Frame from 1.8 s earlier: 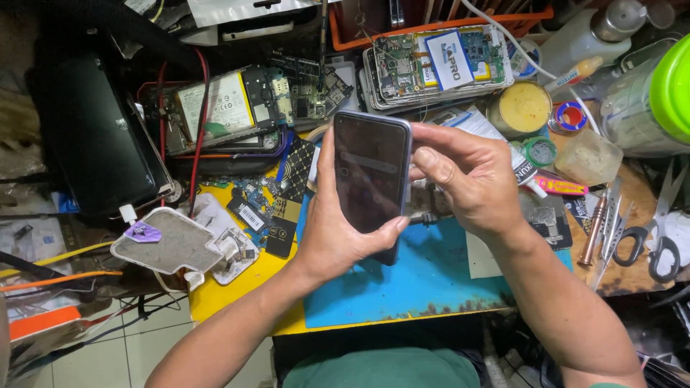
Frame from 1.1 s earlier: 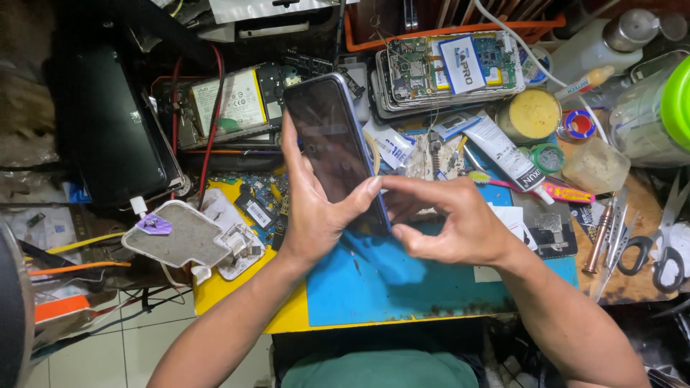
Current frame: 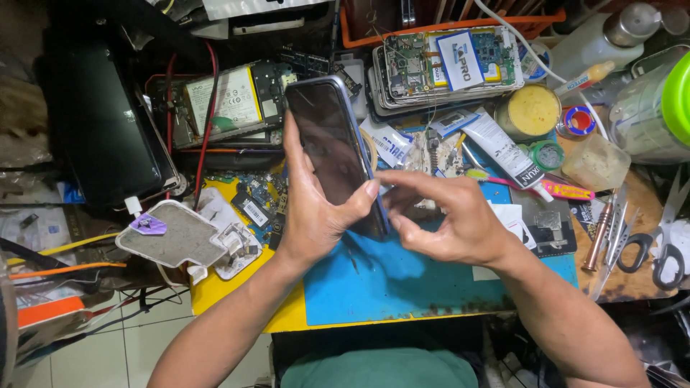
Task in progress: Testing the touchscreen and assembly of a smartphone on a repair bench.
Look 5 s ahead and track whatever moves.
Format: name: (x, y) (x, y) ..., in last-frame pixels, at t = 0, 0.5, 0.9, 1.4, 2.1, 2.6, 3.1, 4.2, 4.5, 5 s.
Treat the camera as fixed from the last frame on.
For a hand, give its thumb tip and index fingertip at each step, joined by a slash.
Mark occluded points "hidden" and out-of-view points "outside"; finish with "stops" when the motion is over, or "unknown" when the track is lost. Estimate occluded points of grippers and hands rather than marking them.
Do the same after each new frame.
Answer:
black touchscreen smartphone: (337, 157) (391, 189) (393, 191) (388, 195) (409, 181) (404, 162) (381, 143) (374, 143) (379, 148) (368, 139)
dark blue phone back cover: (364, 160) (436, 195) (437, 197) (429, 198) (404, 222) (386, 240) stops
left hand: (375, 181)/(293, 106) (408, 235)/(364, 128) (407, 237)/(366, 133) (404, 230)/(369, 130) (399, 215)/(380, 150) (357, 146)/(429, 175) (324, 132)/(409, 147) (328, 135)/(404, 144) (333, 137)/(404, 141) (320, 129)/(400, 130)
right hand: (399, 218)/(378, 177) (447, 170)/(439, 136) (447, 156)/(439, 137) (455, 147)/(442, 137) (452, 148)/(462, 180) (456, 127)/(459, 158) (402, 146)/(400, 108) (397, 172)/(387, 110) (383, 182)/(395, 93) (393, 164)/(392, 103)

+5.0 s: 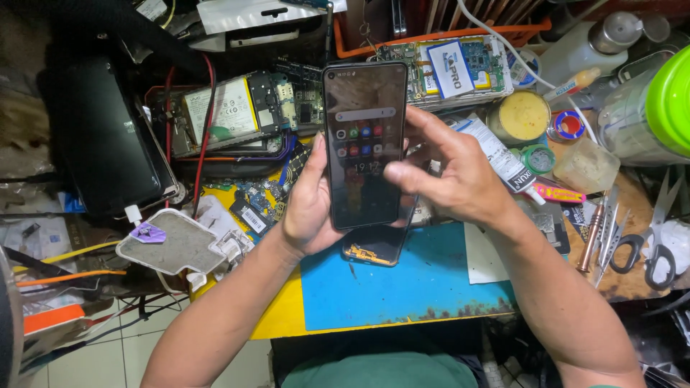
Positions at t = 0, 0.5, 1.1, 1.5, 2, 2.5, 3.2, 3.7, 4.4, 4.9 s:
black touchscreen smartphone: (365, 145) (357, 141) (384, 161) (388, 164) (391, 166) (388, 164) (383, 157) (379, 154) (375, 150) (363, 143)
left hand: (319, 137)/(397, 136) (315, 136)/(390, 135) (338, 152)/(414, 165) (345, 157)/(412, 165) (348, 157)/(417, 175) (345, 154)/(417, 171) (336, 148)/(412, 158) (335, 146)/(406, 154) (332, 145)/(403, 146) (318, 141)/(395, 138)
right hand: (390, 170)/(388, 110) (364, 222)/(391, 100) (421, 137)/(421, 100) (417, 149)/(420, 114) (452, 117)/(426, 123) (447, 114)/(421, 124) (400, 159)/(399, 118) (391, 174)/(394, 109) (388, 187)/(393, 104) (382, 222)/(393, 106)

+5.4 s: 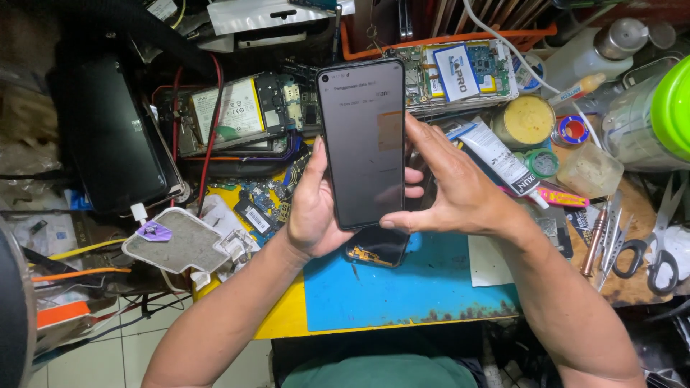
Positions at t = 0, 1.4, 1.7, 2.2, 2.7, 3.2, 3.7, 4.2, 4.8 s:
black touchscreen smartphone: (365, 145) (361, 171) (333, 167) (333, 164) (351, 170) (354, 171) (360, 184) (356, 180) (348, 164)
dark blue phone back cover: (381, 239) (381, 239) (381, 239) (392, 232) (403, 257) (397, 258) (401, 261) (398, 258) (391, 260)
left hand: (319, 142)/(402, 143) (385, 200)/(361, 130) (351, 187)/(338, 135) (360, 184)/(336, 117) (373, 195)/(348, 130) (381, 198)/(345, 129) (381, 201)/(369, 146) (377, 200)/(374, 152) (369, 196)/(332, 122)
right hand: (386, 227)/(400, 111) (418, 177)/(392, 138) (417, 208)/(437, 213) (419, 230)/(429, 235) (422, 243)/(425, 237) (404, 231)/(412, 233) (406, 227)/(415, 232) (404, 227)/(412, 226) (404, 219)/(411, 229)

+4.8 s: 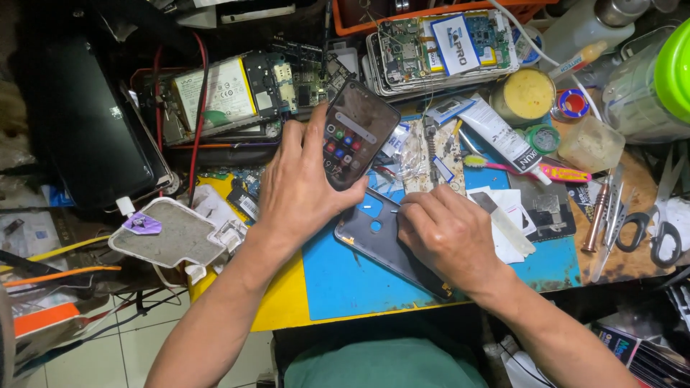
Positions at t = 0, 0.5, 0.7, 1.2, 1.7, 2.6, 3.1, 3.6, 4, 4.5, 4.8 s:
dark blue phone back cover: (396, 245) (397, 252) (399, 254) (425, 252) (421, 251) (433, 253) (437, 250) (438, 256) (438, 259) (438, 262) (424, 263)
left hand: (366, 181)/(324, 105) (364, 180)/(329, 110) (365, 180)/(333, 119) (398, 209)/(395, 178) (401, 226)/(412, 206) (400, 222)/(404, 212) (400, 225)/(402, 216) (403, 224)/(406, 218) (405, 224)/(403, 222) (401, 238)/(401, 224) (371, 188)/(337, 115)
right hand: (404, 204)/(411, 214) (405, 211)/(412, 227) (406, 214)/(414, 227) (415, 215)/(419, 219) (414, 216)/(419, 222) (413, 220)/(422, 221) (447, 204)/(446, 202) (419, 217)/(426, 216) (421, 214)/(415, 205) (422, 219)/(421, 225) (410, 225)/(409, 226)

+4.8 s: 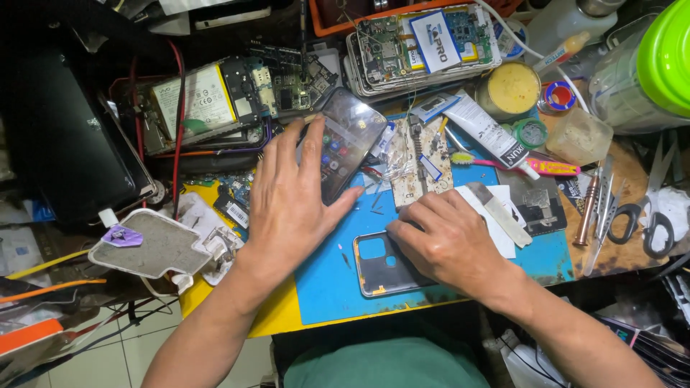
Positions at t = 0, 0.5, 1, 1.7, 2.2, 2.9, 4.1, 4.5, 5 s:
black touchscreen smartphone: (331, 154) (337, 154) (340, 152) (339, 151) (341, 149) (345, 146) (347, 151) stops
left hand: (358, 189)/(320, 117) (354, 185)/(311, 108) (360, 181)/(319, 110) (373, 185)/(308, 107) (374, 187)/(307, 108) (375, 188)/(304, 107) (375, 190)/(312, 110) stops
right hand: (399, 226)/(398, 227) (402, 172)/(395, 154) (371, 153)/(369, 154) (379, 157)/(379, 158) (379, 155)/(380, 162) (382, 159)/(383, 158) (390, 151)/(390, 148) (389, 152)/(390, 152) (390, 154)/(390, 156)

